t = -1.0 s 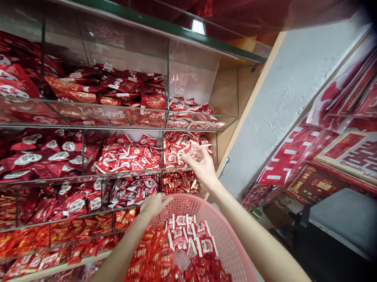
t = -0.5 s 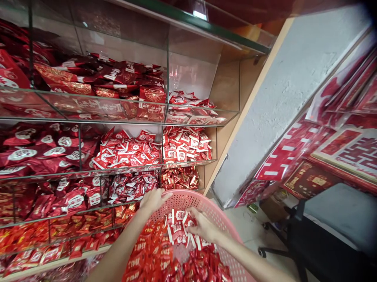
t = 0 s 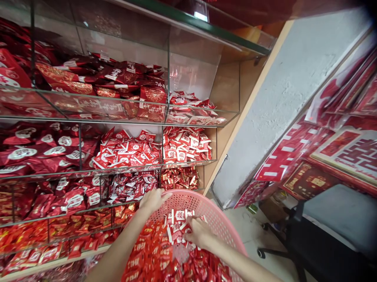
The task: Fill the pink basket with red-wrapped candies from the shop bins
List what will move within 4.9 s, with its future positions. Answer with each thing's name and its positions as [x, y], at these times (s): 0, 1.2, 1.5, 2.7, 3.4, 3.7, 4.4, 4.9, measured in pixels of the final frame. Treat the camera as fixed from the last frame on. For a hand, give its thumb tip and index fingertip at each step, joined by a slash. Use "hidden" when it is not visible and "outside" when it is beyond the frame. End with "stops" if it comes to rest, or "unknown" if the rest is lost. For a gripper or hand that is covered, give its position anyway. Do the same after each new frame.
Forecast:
red and white candy packet: hidden hidden hidden [187, 136] [184, 135] [197, 150] [192, 237] [191, 235]
right hand: [188, 236]/[187, 227] [185, 230]/[184, 221] [183, 231]/[185, 219] [185, 143]/[184, 136] [181, 140]/[185, 132] [191, 159]/[194, 150] [194, 258]/[192, 237] [195, 248]/[193, 232]

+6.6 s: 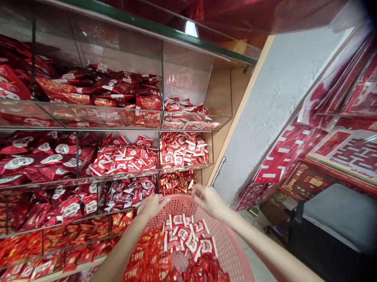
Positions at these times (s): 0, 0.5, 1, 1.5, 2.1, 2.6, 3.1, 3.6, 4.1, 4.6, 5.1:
pink plastic basket: [184, 250] [183, 239] [183, 242] [184, 251] [183, 251] [182, 251] [182, 240] [183, 240] [184, 246] stops
red and white candy packet: hidden hidden [185, 139] [186, 187] [190, 216] hidden hidden hidden hidden hidden hidden
red and white candy packet: hidden hidden hidden hidden hidden hidden hidden hidden [177, 152] [192, 151] [175, 219]
right hand: [196, 197]/[193, 199] [182, 153]/[181, 150] [184, 142]/[182, 144] [197, 184]/[195, 188] [198, 214]/[199, 220] [193, 225]/[192, 219] [188, 182]/[189, 185] [174, 165]/[167, 153] [176, 161]/[171, 153] [188, 163]/[187, 154] [179, 222]/[174, 216]

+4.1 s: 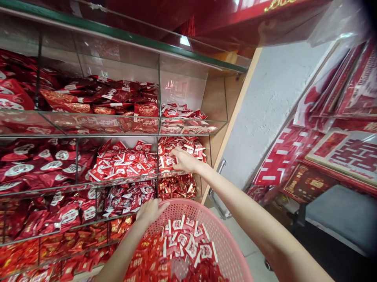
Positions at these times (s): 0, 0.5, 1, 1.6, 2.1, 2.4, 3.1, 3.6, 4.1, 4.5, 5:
pink plastic basket: [183, 253] [184, 255] [182, 256] [182, 245] [183, 246] [183, 248] [184, 257] [182, 261] stops
red and white candy packet: [175, 157] [189, 155] [174, 224] hidden hidden hidden hidden hidden hidden hidden hidden
red and white candy packet: hidden hidden hidden hidden [165, 153] [175, 152] [209, 228] [204, 235] stops
right hand: [174, 166]/[170, 158] [186, 167]/[184, 159] [179, 228]/[174, 222] [162, 191]/[167, 191] [166, 155]/[165, 158] [174, 154]/[173, 158] [205, 226]/[211, 232] [205, 234]/[211, 234] [207, 236]/[212, 232] [210, 238]/[210, 233] [211, 235]/[208, 232]

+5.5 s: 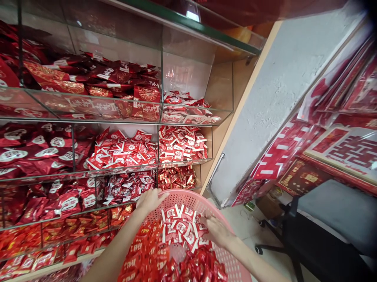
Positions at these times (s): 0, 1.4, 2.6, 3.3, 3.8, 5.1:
pink plastic basket: [181, 244] [182, 241] [182, 246] [181, 246] [181, 246] [181, 232]
red and white candy packet: hidden [166, 155] [198, 215] [199, 216] [197, 215] hidden

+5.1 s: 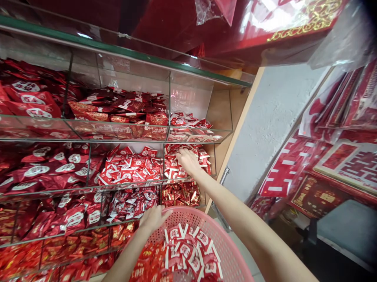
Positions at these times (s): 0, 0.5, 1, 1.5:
pink plastic basket: [185, 256] [186, 261] [187, 269] [186, 269]
red and white candy packet: [178, 153] [188, 153] [186, 218] [187, 225]
right hand: [179, 157]/[178, 159] [187, 155]/[186, 157] [195, 215]/[197, 221] [195, 226]/[197, 229]

